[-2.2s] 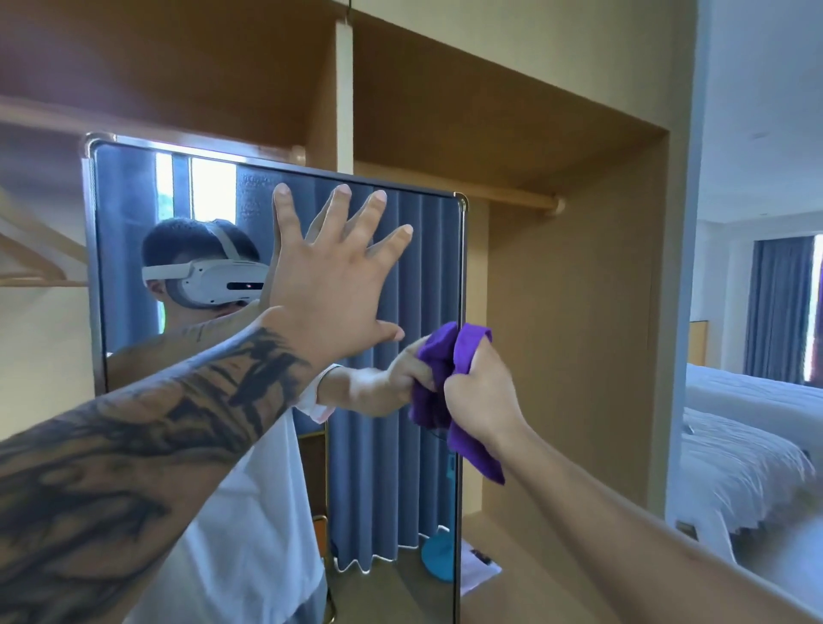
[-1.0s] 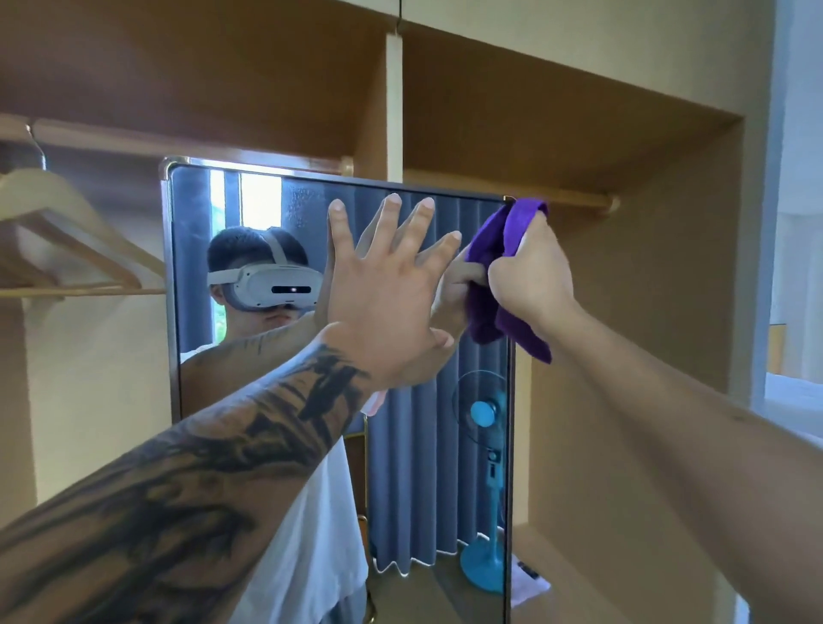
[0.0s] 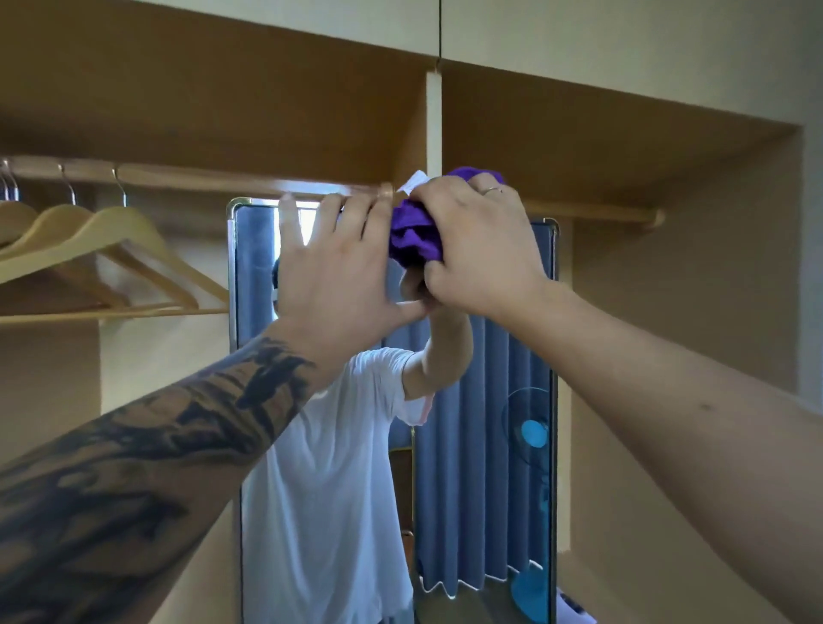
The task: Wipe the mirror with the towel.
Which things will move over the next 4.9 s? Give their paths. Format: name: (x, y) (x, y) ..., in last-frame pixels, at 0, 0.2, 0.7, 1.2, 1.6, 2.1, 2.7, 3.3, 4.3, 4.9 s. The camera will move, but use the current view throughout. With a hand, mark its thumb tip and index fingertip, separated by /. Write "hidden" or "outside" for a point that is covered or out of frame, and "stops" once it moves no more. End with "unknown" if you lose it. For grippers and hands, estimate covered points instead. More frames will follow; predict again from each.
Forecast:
purple towel: (440, 219) (488, 242) (468, 232) (516, 244) (495, 239) (467, 243) (482, 254) (525, 269) (468, 287) (443, 303)
left hand: (439, 300)/(379, 200) (443, 307)/(377, 199) (444, 306)/(381, 193) (445, 308)/(378, 203) (442, 308)/(378, 208) (444, 301)/(384, 197) (441, 308)/(386, 202) (355, 292)/(322, 212) (225, 326)/(221, 267) (229, 326)/(225, 270)
right hand: (438, 264)/(427, 208) (493, 258)/(490, 222) (452, 262)/(456, 226) (509, 256)/(519, 225) (496, 271)/(495, 224) (438, 270)/(450, 209) (455, 273)/(467, 214) (510, 295)/(529, 227) (422, 296)/(442, 262) (399, 285)/(424, 259)

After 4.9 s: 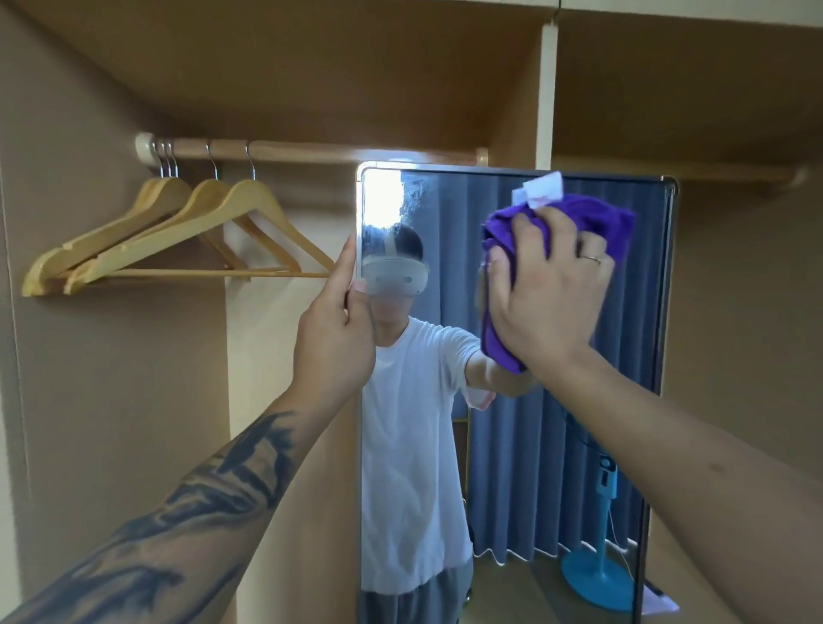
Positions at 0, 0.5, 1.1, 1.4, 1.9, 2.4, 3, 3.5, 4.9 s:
purple towel: (550, 264) (440, 235) (631, 281) (531, 268) (478, 278) (607, 296) (457, 285) (607, 282) (623, 276)
right hand: (507, 245)/(531, 220) (406, 262)/(403, 217) (604, 265)/(625, 232) (487, 272)/(499, 227) (461, 322)/(444, 279) (567, 296)/(594, 254) (449, 342)/(422, 301) (568, 297)/(574, 252) (585, 272)/(609, 234)

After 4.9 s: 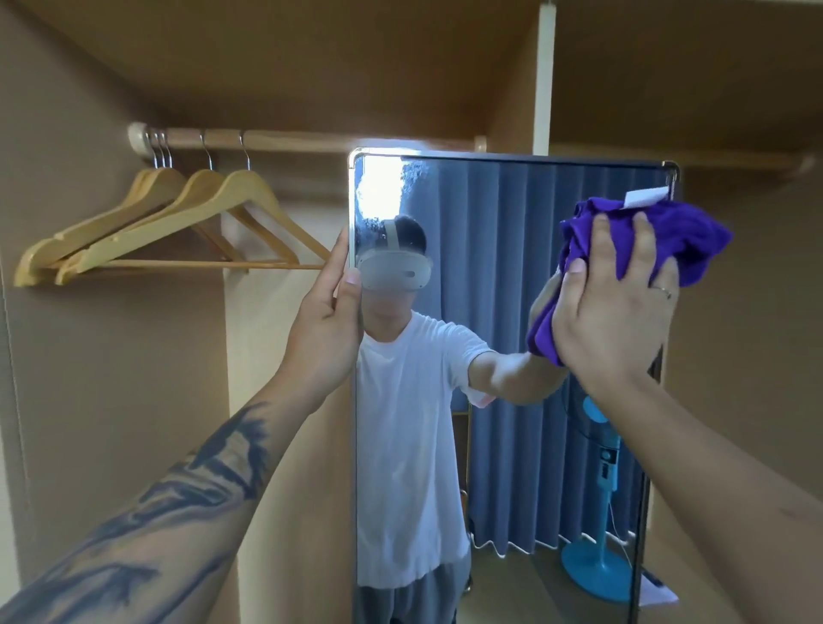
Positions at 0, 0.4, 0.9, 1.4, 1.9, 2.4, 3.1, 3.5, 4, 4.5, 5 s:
purple towel: (622, 264) (455, 243) (627, 313) (437, 333) (565, 387) (518, 389) (611, 418) (466, 389) (552, 429) (504, 416) (530, 429)
left hand: (353, 274)/(350, 227) (357, 266)/(351, 222) (347, 273)/(349, 227) (353, 364)/(351, 325) (355, 402)/(346, 360) (357, 408)/(348, 365) (358, 408)/(351, 362) (355, 406)/(348, 362) (356, 409)/(351, 364) (357, 413)/(348, 368) (358, 448)/(347, 398)
right hand: (583, 260)/(609, 222) (411, 278)/(409, 224) (582, 330)/(596, 282) (406, 406)/(393, 343) (535, 419)/(538, 371) (466, 414)/(477, 363) (584, 438)/(584, 399) (433, 450)/(418, 395) (548, 485)/(518, 441) (480, 441)/(469, 400) (492, 450)/(497, 414)

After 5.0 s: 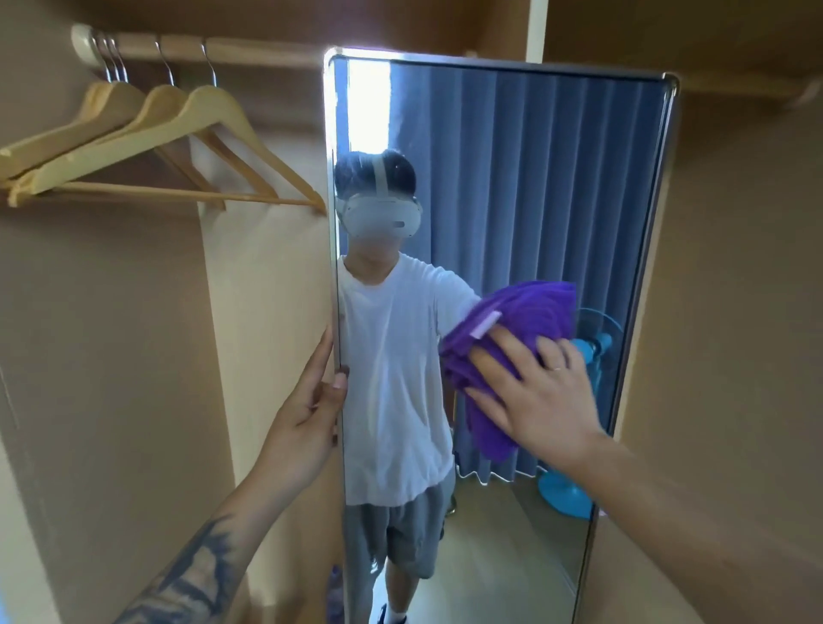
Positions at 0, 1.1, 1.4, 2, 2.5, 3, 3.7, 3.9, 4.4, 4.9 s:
purple towel: (509, 354) (531, 401) (554, 399) (405, 387) (591, 403) (397, 415) (574, 436) (513, 440) (434, 452) (534, 449)
left hand: (342, 371)/(329, 323) (341, 408)/(328, 364) (342, 407)/(331, 360) (344, 407)/(337, 360) (344, 408)/(328, 365) (334, 425)/(340, 390) (335, 453)/(337, 421) (339, 453)/(344, 426) (338, 451)/(343, 441) (336, 455)/(353, 451)
right hand: (472, 374)/(479, 341) (504, 425)/(494, 401) (516, 415)/(513, 388) (384, 413)/(370, 403) (565, 424)/(556, 396) (371, 473)/(355, 427) (542, 453)/(546, 416) (477, 458)/(480, 425) (436, 504)/(408, 465) (505, 475)/(502, 442)

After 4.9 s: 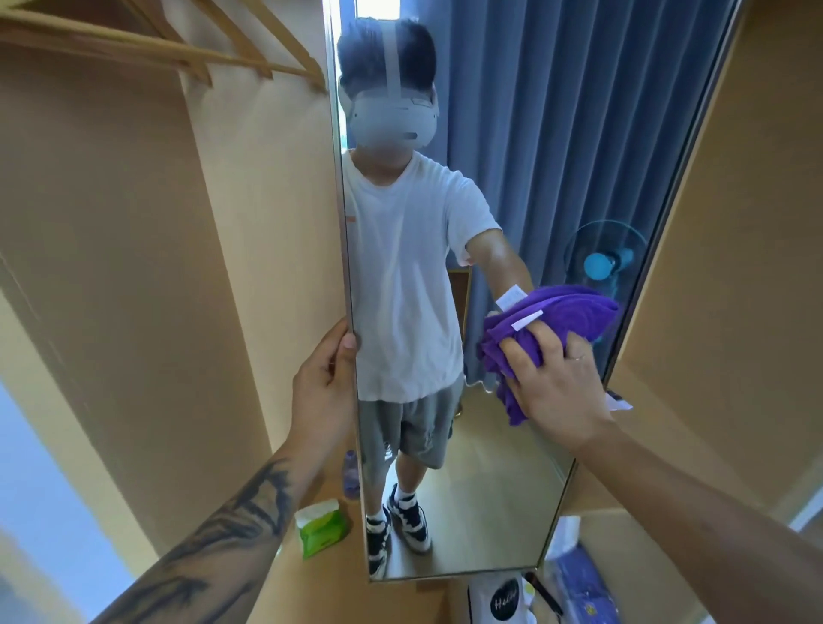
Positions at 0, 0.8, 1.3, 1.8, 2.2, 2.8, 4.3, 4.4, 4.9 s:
purple towel: (545, 337) (555, 341) (518, 341) (535, 367) (569, 373) (450, 384) (559, 398) (568, 398) (428, 382)
left hand: (346, 334)/(363, 334) (346, 338)/(362, 355) (351, 351)/(369, 356) (350, 360)/(366, 370) (347, 361)/(363, 373) (351, 370)/(364, 371) (355, 391)/(366, 384) (356, 390)/(373, 384) (360, 388)/(371, 379)
right hand: (514, 362)/(513, 330) (537, 372)/(521, 344) (488, 367)/(482, 338) (508, 394)/(500, 373) (540, 392)/(545, 366) (440, 426)/(421, 397) (535, 421)/(529, 395) (551, 418)/(546, 392) (404, 438)/(395, 395)

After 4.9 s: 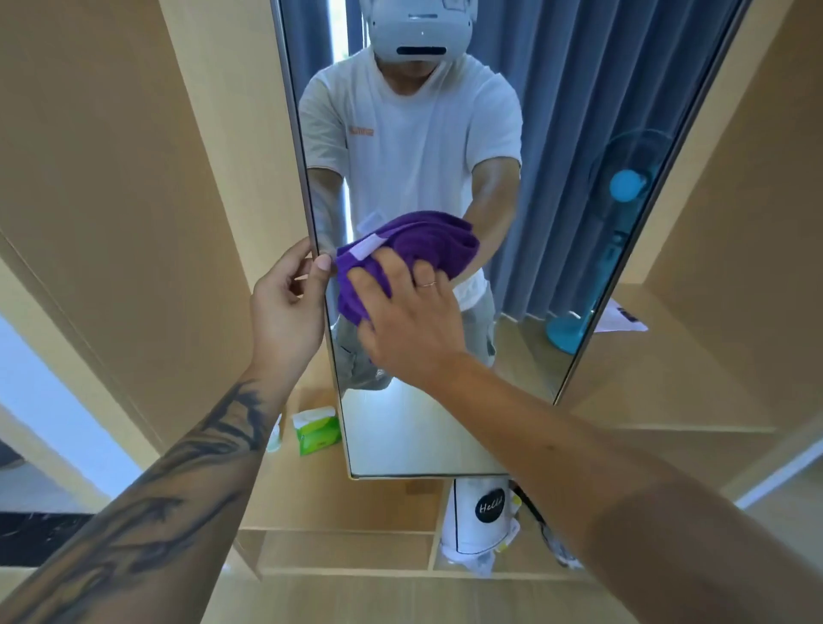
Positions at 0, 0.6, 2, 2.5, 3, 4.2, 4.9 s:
purple towel: (405, 257) (560, 310) (558, 327) (401, 308) (531, 338) (493, 357) (494, 364)
left hand: (322, 255)/(336, 246) (323, 280)/(338, 273) (327, 300)/(335, 286) (330, 296)/(342, 289) (324, 303)/(338, 304) (329, 352)/(346, 361) (329, 352)/(349, 355)
right hand: (374, 319)/(366, 270) (548, 355)/(536, 313) (526, 348)/(537, 318) (383, 367)/(372, 320) (509, 382)/(497, 350) (470, 399)/(452, 367) (487, 402)/(469, 383)

